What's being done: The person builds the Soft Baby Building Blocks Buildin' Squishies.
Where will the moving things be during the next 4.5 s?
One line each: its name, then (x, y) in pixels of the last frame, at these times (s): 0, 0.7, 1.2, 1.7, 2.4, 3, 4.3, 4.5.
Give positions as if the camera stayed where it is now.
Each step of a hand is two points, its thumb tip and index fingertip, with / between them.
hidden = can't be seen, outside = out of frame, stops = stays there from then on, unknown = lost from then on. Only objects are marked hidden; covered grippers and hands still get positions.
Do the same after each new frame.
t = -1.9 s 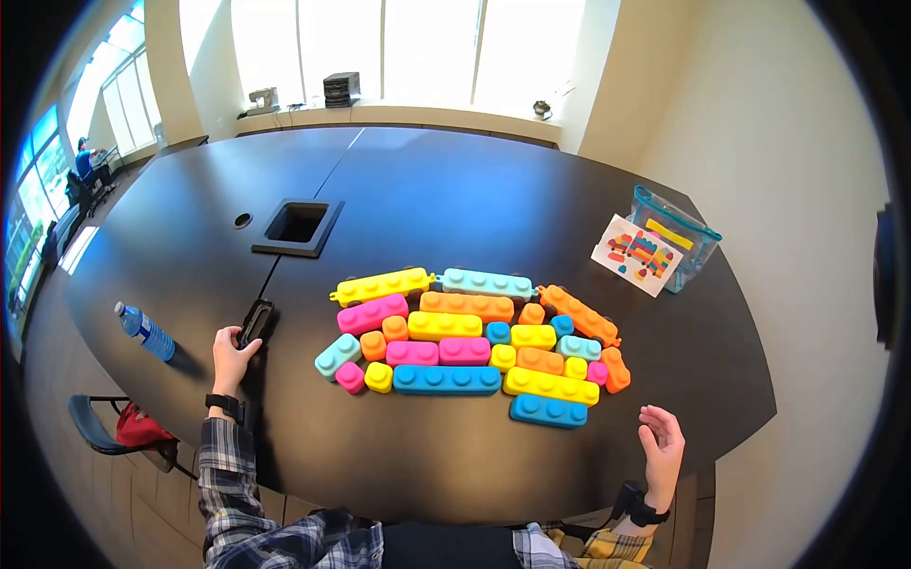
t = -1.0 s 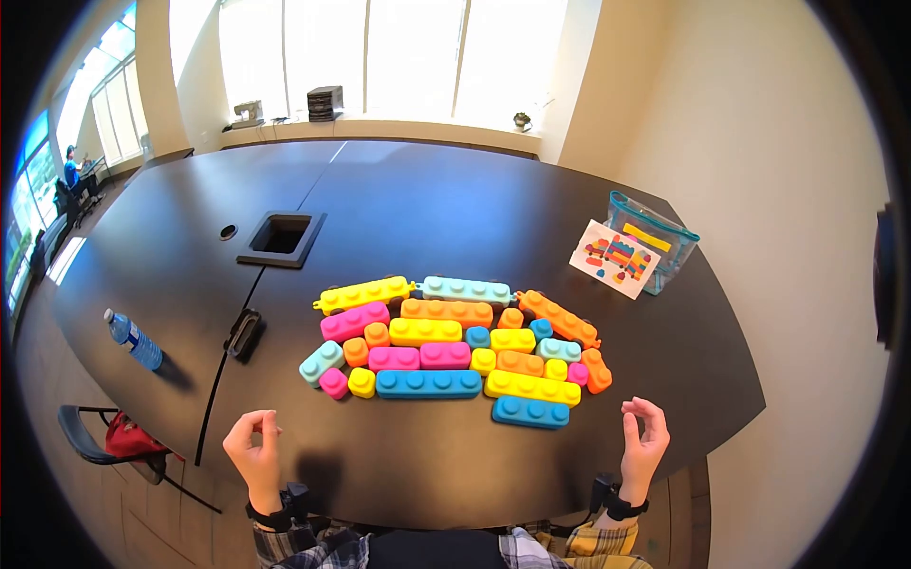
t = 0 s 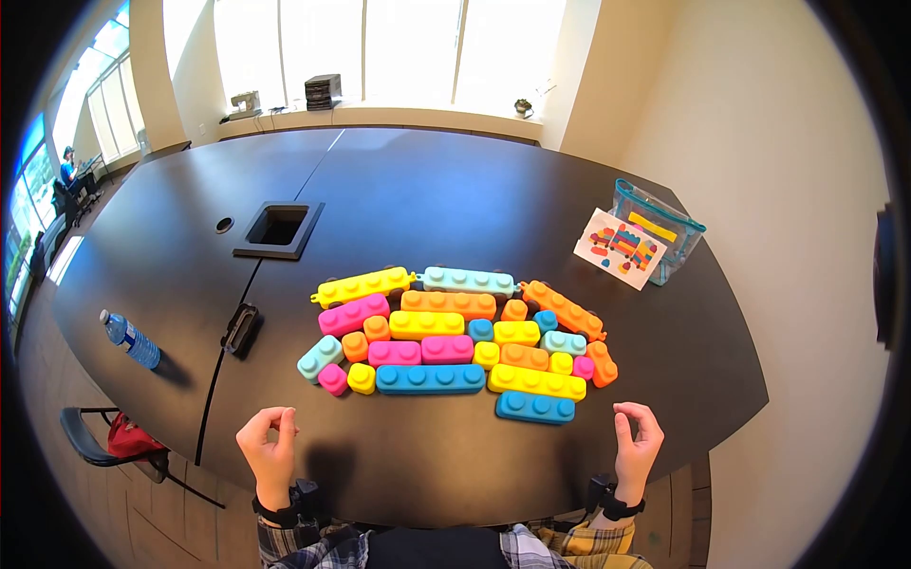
yellow wheeled base block: (363, 286) (363, 286) (364, 288) (352, 286) (458, 443) (455, 439) stops
left hand: (287, 404)/(287, 411) (266, 312)/(254, 277) (340, 302)/(343, 278) (328, 303)/(323, 281) (425, 455)/(427, 423) (416, 452)/(414, 416) (417, 454)/(411, 422) (377, 425)/(367, 394)
right hand: (619, 410)/(618, 406) (617, 407)/(621, 400) (604, 421)/(609, 414) (590, 421)/(592, 415) (514, 452)/(518, 425) (506, 444)/(506, 424) stops

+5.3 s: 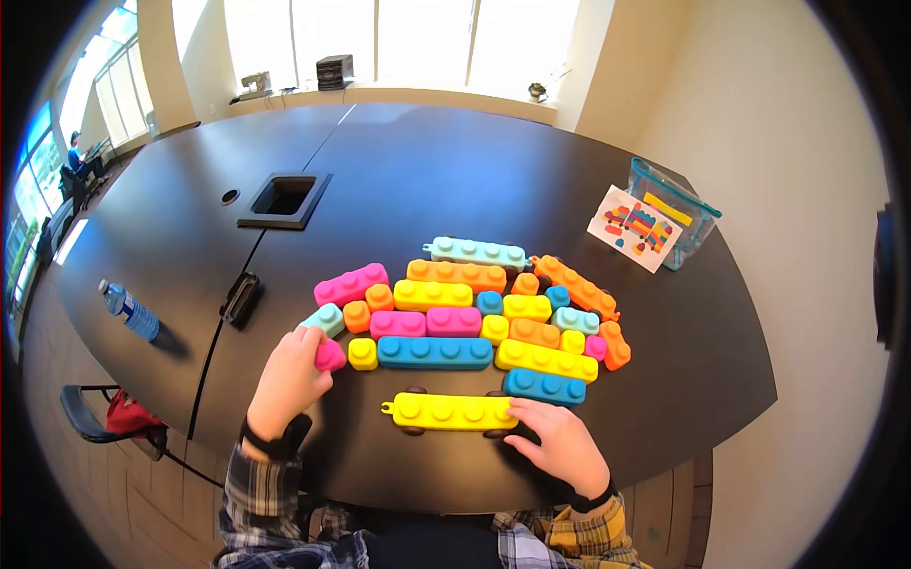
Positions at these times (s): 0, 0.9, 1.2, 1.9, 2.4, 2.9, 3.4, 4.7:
pink one-stud block: (329, 356) (412, 407) stops
pink three-stud block: (352, 283) (352, 283) (352, 283) (352, 283) (351, 283) (394, 296) (475, 391) (475, 408)
left hand: (324, 369)/(320, 342) (414, 424)/(431, 391) (421, 422)/(431, 391) (416, 409)/(426, 367) (328, 293)/(316, 280) (356, 302)/(351, 282) (437, 401)/(435, 364) (413, 412)/(414, 386)
right hand: (508, 437)/(512, 409) (510, 438)/(511, 407) (509, 439)/(510, 408) (513, 439)/(515, 403) (518, 438)/(523, 404) (537, 414)/(545, 374) (499, 411)/(496, 370) (490, 429)/(481, 400)

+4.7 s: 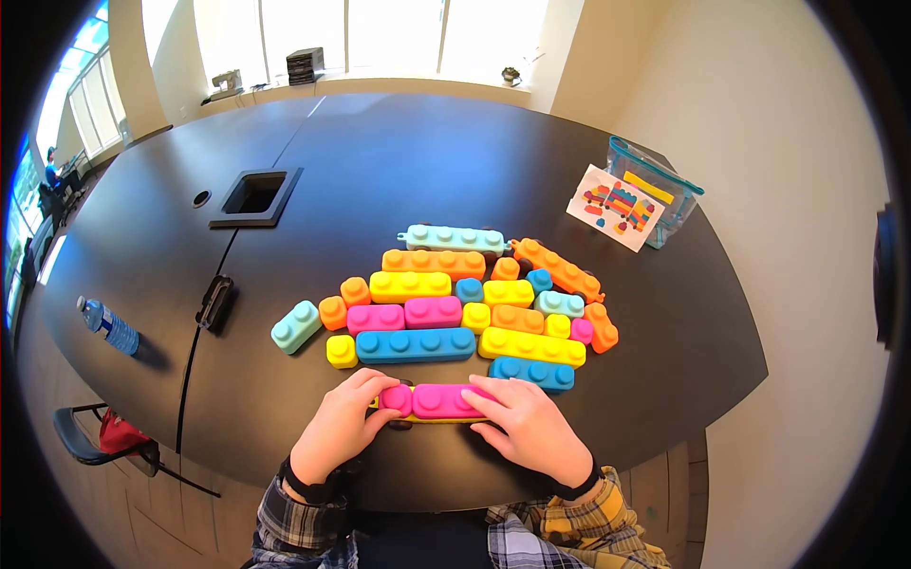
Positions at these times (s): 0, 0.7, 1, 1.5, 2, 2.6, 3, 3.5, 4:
yellow one-stud block: (342, 351) (342, 351) (342, 351) (335, 344) (416, 393) stops
left hand: (397, 410)/(396, 383) (394, 409)/(392, 383) (373, 394)/(370, 365) (333, 360)/(330, 329) (411, 408)/(412, 376) (419, 416)/(423, 374) (420, 414)/(422, 374) (420, 415)/(421, 375) (393, 412)/(389, 380)
right hand: (478, 423)/(466, 393) (505, 404)/(502, 377) (501, 405)/(501, 385) (501, 404)/(498, 382) (496, 406)/(495, 382) (495, 406)/(492, 384) (494, 406)/(490, 383) (550, 374)/(543, 337) (575, 310)/(579, 295)

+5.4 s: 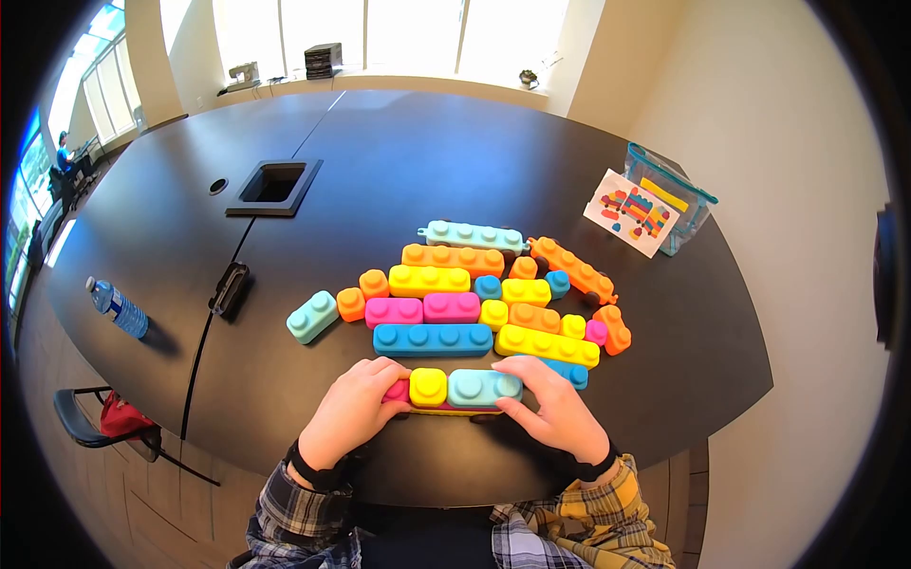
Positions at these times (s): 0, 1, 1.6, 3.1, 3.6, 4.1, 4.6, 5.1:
light blue two-stud block: (484, 388) (484, 389) (485, 389) (486, 389) (484, 390) (482, 392) (482, 392) (474, 406)
orange one-stud block: (350, 303) (350, 303) (350, 303) (461, 384) (456, 383) stops
orange one-stud block: (373, 284) (373, 284) (373, 284) (373, 284) (373, 284) (368, 267) (483, 329) (497, 382)
left hand: (407, 405)/(406, 376) (432, 411)/(432, 359) (387, 362)/(385, 308) (447, 403)/(462, 361) (374, 290)/(370, 261) (376, 274)/(369, 254) (485, 349)/(477, 302) (425, 409)/(427, 365)
right hand: (497, 398)/(497, 365) (505, 402)/(510, 367) (506, 404)/(513, 363) (489, 409)/(494, 366) (488, 408)/(492, 365) (489, 410)/(497, 356) (476, 358)/(489, 295) (484, 402)/(501, 359)

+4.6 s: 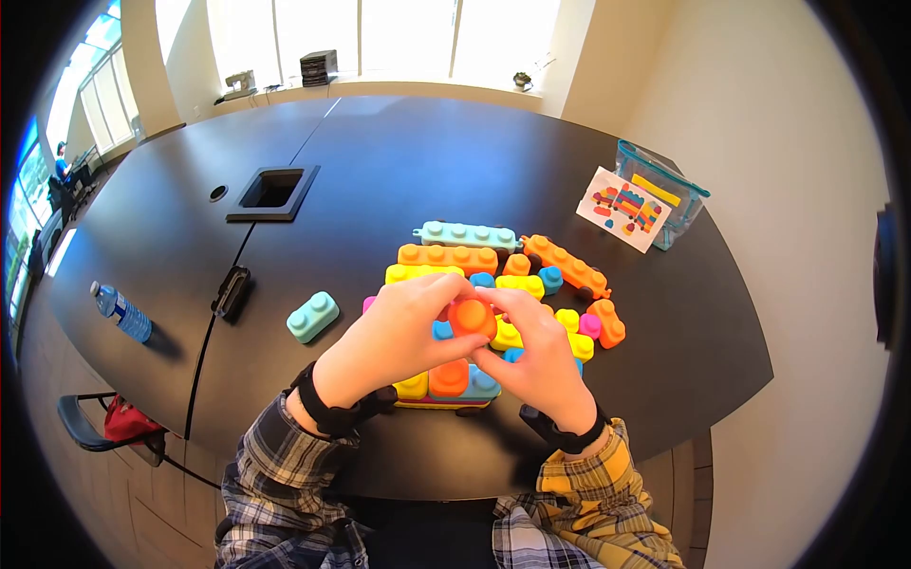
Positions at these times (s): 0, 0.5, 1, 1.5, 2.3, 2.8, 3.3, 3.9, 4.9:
yellow wheeled base block: (433, 405) (441, 404) (441, 405) (433, 406) (355, 250) (360, 271) (355, 276) stops
pink one-stud block: (382, 385) (386, 390) (386, 389) (377, 384) hidden hidden (314, 274) stops
pink three-stud block: (446, 401) hidden hidden hidden (357, 238) (364, 260) stops
yellow one-stud block: (411, 384) (410, 379) (409, 380) (408, 380) (322, 233) (333, 251) stops
light blue two-stud block: (475, 384) (469, 397) (467, 398) (464, 398) (367, 222) (373, 246) stops
orange one-stud block: (448, 377) (448, 375) (449, 376) (447, 377) (345, 204) (356, 227) stops
orange one-stud block: (473, 319) (489, 372) (488, 374) (485, 376) (376, 187) (382, 216) stops
light blue wheeled base block: (468, 235) (468, 235) (468, 235) (468, 235) (468, 235) (468, 235) (465, 234) (464, 211) (449, 394)
left hand: (477, 339)/(468, 295) (421, 402)/(422, 359) (415, 403)/(415, 352) (390, 401)/(392, 368) (333, 261)/(318, 236) (339, 280)/(326, 253) (335, 281)/(321, 228) (345, 366)/(337, 330) (417, 414)/(422, 372)
right hand: (469, 349)/(478, 288) (479, 393)/(493, 350) (476, 397)/(489, 349) (475, 404)/(475, 366) (487, 354)/(493, 314) (519, 318)/(527, 291) (484, 233)/(484, 217) (483, 229)/(480, 202) (474, 410)/(466, 377)

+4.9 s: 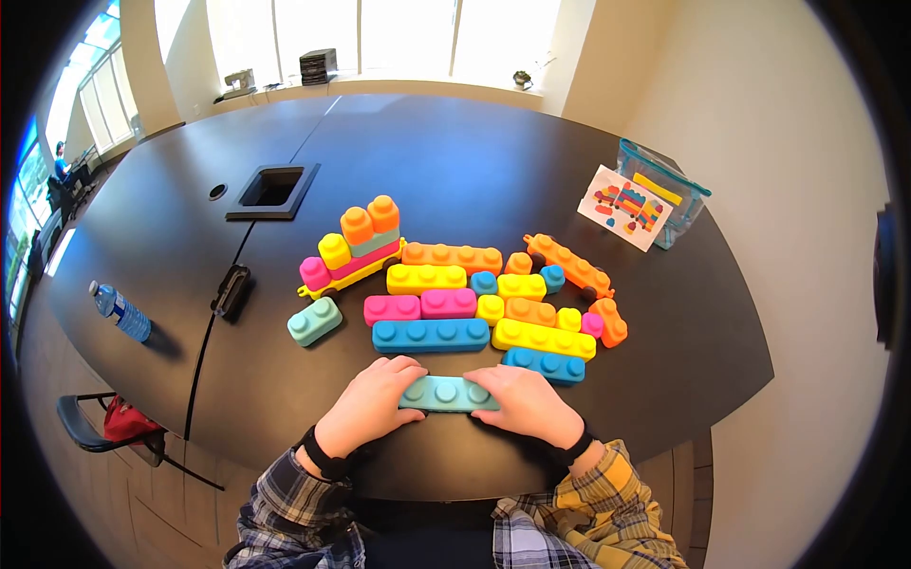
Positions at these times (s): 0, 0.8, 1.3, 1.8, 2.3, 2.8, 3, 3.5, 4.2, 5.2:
light blue wheeled base block: (451, 394) (467, 396) (466, 397) (466, 395) (465, 395) (461, 398) (461, 398) (469, 409) (461, 407) (457, 407)
orange four-stud block: (453, 257) (453, 257) (453, 257) (453, 257) (451, 255) (472, 328) (470, 376) (470, 391) (461, 388) (459, 388)
left hand: (419, 414)/(424, 372) (427, 410)/(429, 375) (421, 418)/(429, 374) (421, 416)/(425, 375) (421, 417)/(425, 376) (405, 365)/(398, 309) (412, 388)/(419, 347) (423, 399)/(429, 368) (412, 396)/(411, 372) (441, 317)/(443, 293)
right hand: (476, 410)/(468, 377) (514, 402)/(515, 384) (516, 401)/(516, 382) (500, 269)/(502, 252) (495, 253)/(496, 245) (534, 337)/(539, 313) (529, 382)/(531, 356) (524, 397)/(527, 373) (512, 395)/(514, 372) (513, 395)/(515, 373)

